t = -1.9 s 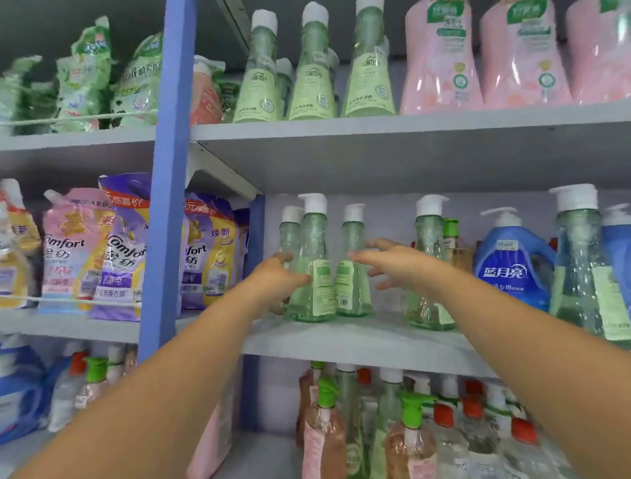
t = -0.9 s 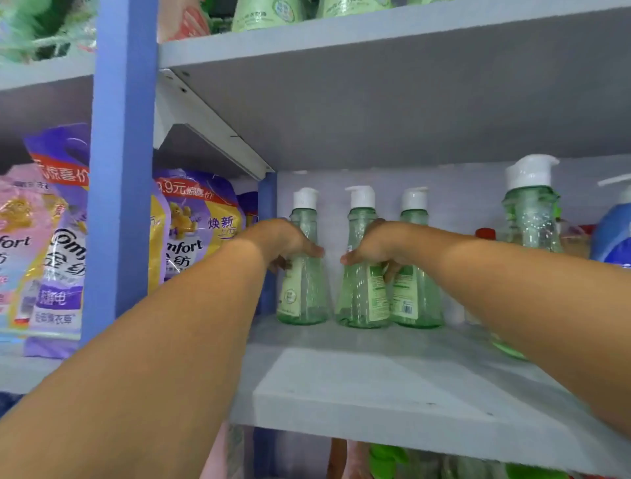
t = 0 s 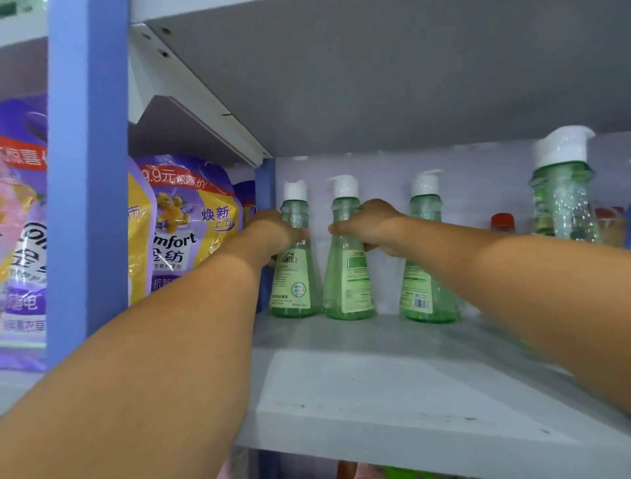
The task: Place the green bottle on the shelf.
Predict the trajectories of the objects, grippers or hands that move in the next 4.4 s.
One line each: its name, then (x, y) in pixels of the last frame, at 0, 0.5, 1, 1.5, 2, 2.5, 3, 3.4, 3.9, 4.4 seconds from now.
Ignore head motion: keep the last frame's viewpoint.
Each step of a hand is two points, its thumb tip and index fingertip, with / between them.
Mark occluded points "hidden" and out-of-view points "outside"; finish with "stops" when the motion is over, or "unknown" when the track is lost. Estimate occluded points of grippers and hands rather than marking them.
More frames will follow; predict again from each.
green pump bottle: (428, 265) (428, 265) (428, 265) (435, 260) (399, 260) (305, 260) (288, 260) (280, 261) (280, 259) (272, 261)
green pump bottle: (564, 237) (564, 237) (564, 237) (569, 259) (495, 258) (402, 259) stops
left hand: (311, 231)/(295, 230) (309, 231)/(293, 229) (309, 232)/(291, 234) (453, 222)/(409, 226) (412, 226)/(397, 219) (329, 208)/(295, 199) (291, 209)/(283, 203) (283, 208)/(271, 197) (280, 216)/(270, 215) (280, 221)/(264, 220)
right hand: (328, 230)/(343, 227) (339, 227)/(342, 223) (331, 230)/(343, 233) (570, 148)/(604, 152) (471, 228)/(481, 225) (388, 235)/(391, 234) (385, 234)/(394, 237) (391, 231)/(394, 229) (389, 238)/(395, 236) (389, 239)/(396, 239)

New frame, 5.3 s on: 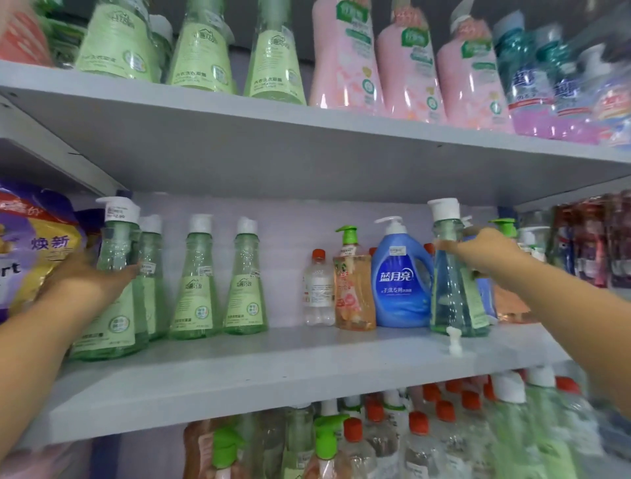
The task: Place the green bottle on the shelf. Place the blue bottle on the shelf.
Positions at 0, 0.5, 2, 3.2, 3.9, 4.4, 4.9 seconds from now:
green pump bottle: (455, 278) (295, 282) (183, 286) (197, 277) stops
blue pump detergent bottle: (401, 281) (401, 281) (401, 281) (401, 281) (405, 281) (420, 281) (401, 283)
blue pump detergent bottle: (481, 281) (481, 281) (481, 281) (481, 281) (483, 277) (527, 279) (521, 280)
left hand: (144, 267)/(111, 266) (124, 296)/(98, 278) (134, 319)/(109, 302) (367, 254)/(332, 247) (413, 267)/(384, 254) (437, 270)/(397, 261) (421, 280)/(372, 267)
right hand: (432, 247)/(452, 248) (266, 260)/(295, 259) (168, 274)/(188, 276) (444, 247)/(450, 244) (460, 263)/(464, 270) (527, 270)/(516, 266) (528, 297)/(500, 277)

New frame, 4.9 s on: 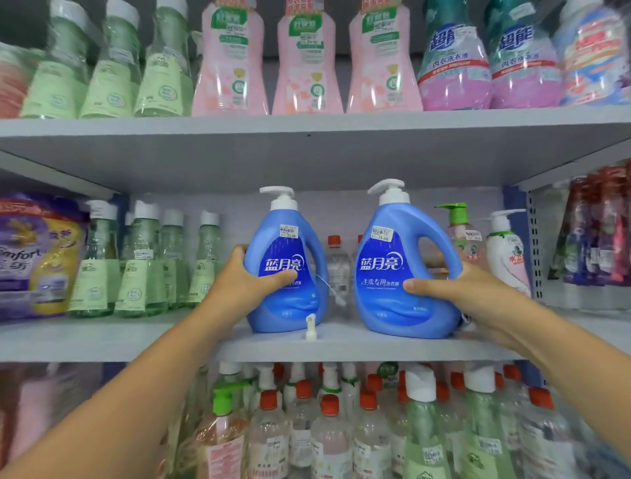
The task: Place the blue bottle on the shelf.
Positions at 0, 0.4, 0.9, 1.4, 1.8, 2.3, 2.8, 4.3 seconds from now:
blue pump detergent bottle: (286, 271) (189, 272) outside hidden outside outside outside outside
blue pump detergent bottle: (406, 272) (354, 240) outside outside outside outside outside hidden
left hand: (296, 268)/(266, 255) (199, 276)/(164, 255) outside unknown
right hand: (401, 289)/(402, 267) (342, 262)/(363, 238) outside outside outside outside outside outside

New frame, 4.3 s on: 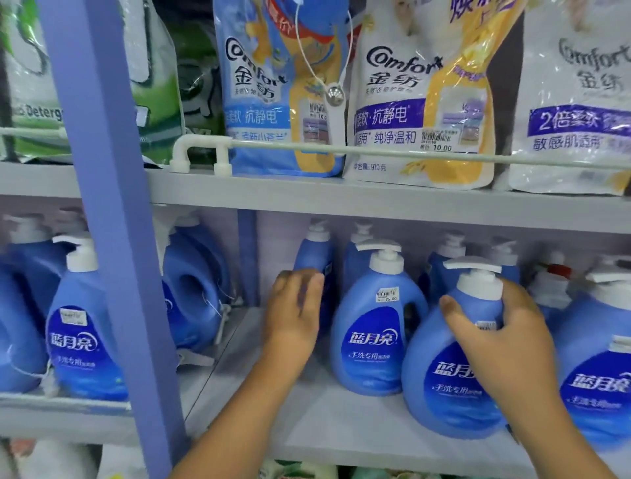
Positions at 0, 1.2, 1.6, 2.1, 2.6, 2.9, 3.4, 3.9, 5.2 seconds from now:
blue pump detergent bottle: (463, 362) (460, 355) (439, 355) (383, 349) (298, 326) (293, 308) (295, 306) (293, 308) (283, 307)
blue pump detergent bottle: (378, 331) (378, 331) (315, 320) (299, 284) (306, 256) stops
blue pump detergent bottle: (315, 274) (313, 254) (313, 254) hidden hidden hidden hidden hidden hidden
blue pump detergent bottle: (359, 259) (359, 259) (359, 259) (359, 259) (363, 290) (366, 289) (363, 279) (358, 276) (358, 271)
blue pump detergent bottle: (444, 272) (444, 272) (444, 272) (444, 272) (444, 272) (444, 272) (444, 272) (444, 272) (438, 303)
left hand: (324, 280)/(317, 272) (360, 286)/(345, 265) (302, 325)/(285, 281) (289, 287)/(276, 261) (302, 331)/(272, 284) (285, 324)/(255, 284) (294, 333)/(258, 288) (283, 332)/(258, 294) (275, 322)/(241, 295)
right hand: (447, 299)/(470, 291) (445, 302)/(469, 283) (424, 305)/(442, 282) (366, 301)/(389, 280) (362, 250)/(372, 243) (358, 267)/(372, 249) (354, 299)/(385, 242) (363, 287)/(382, 241) (418, 275)/(454, 253)

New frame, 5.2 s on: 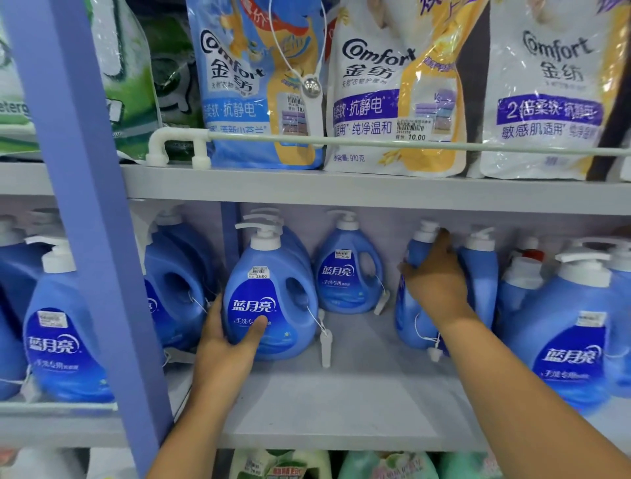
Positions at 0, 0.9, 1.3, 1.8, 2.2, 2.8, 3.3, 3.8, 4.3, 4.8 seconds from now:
blue pump detergent bottle: (570, 341) (570, 341) (570, 341) (586, 357) (508, 350) (533, 374) (297, 357) (269, 335) (268, 329) (267, 330)
blue pump detergent bottle: (619, 316) (619, 316) (619, 316) (619, 316) (619, 316) (626, 334) (547, 372) (389, 367) (383, 328) (382, 333)
blue pump detergent bottle: (270, 301) (272, 301) (289, 268) stops
blue pump detergent bottle: (422, 291) (353, 284) (332, 250) stops
blue pump detergent bottle: (478, 281) (478, 281) (478, 281) (471, 300) (358, 298) (347, 280) stops
left hand: (263, 316)/(228, 291) (274, 332)/(233, 294) (476, 307)/(469, 297) (492, 298)/(472, 323) (410, 300)/(401, 326) (546, 368)/(485, 302) (299, 355)/(266, 299) (243, 322)/(235, 291) (190, 300)/(227, 290) (219, 300)/(237, 304)
right hand: (402, 265)/(436, 242) (362, 299)/(382, 253) (582, 301)/(607, 274) (581, 322)/(585, 295) (515, 323)/(501, 283) (600, 279)/(617, 263) (534, 323)/(528, 290) (376, 321)/(375, 281) (373, 284)/(396, 253) (426, 273)/(398, 287)

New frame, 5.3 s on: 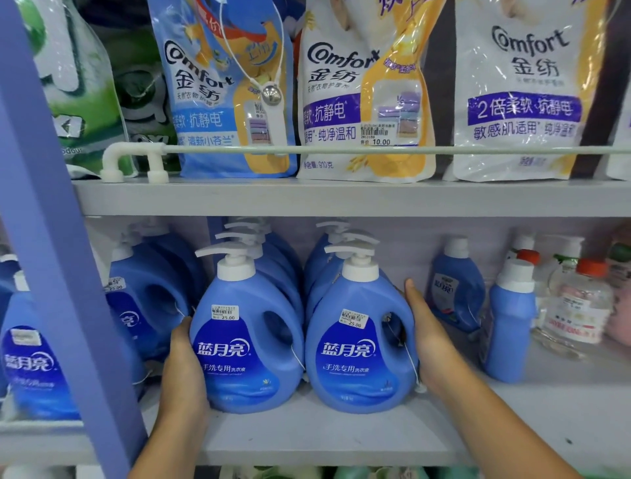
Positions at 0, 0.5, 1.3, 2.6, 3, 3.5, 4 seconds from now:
small blue capped bottle: (509, 324) (509, 324) (509, 324) (524, 337) (491, 339) (484, 337) (480, 332)
small blue capped bottle: (456, 286) (456, 286) (456, 286) (456, 286) (456, 286) (464, 279) (482, 291)
left hand: (195, 316)/(213, 317) (175, 319)/(209, 327) (176, 321)/(201, 322) (537, 394)/(503, 350) (507, 356)/(490, 338) (478, 354)/(464, 324) (469, 351)/(454, 325)
right hand: (403, 275)/(373, 294) (361, 317)/(385, 272) (403, 252)/(381, 262) (512, 315)/(515, 291) (529, 285)/(517, 285) (446, 247)/(451, 249) (463, 265)/(452, 259)

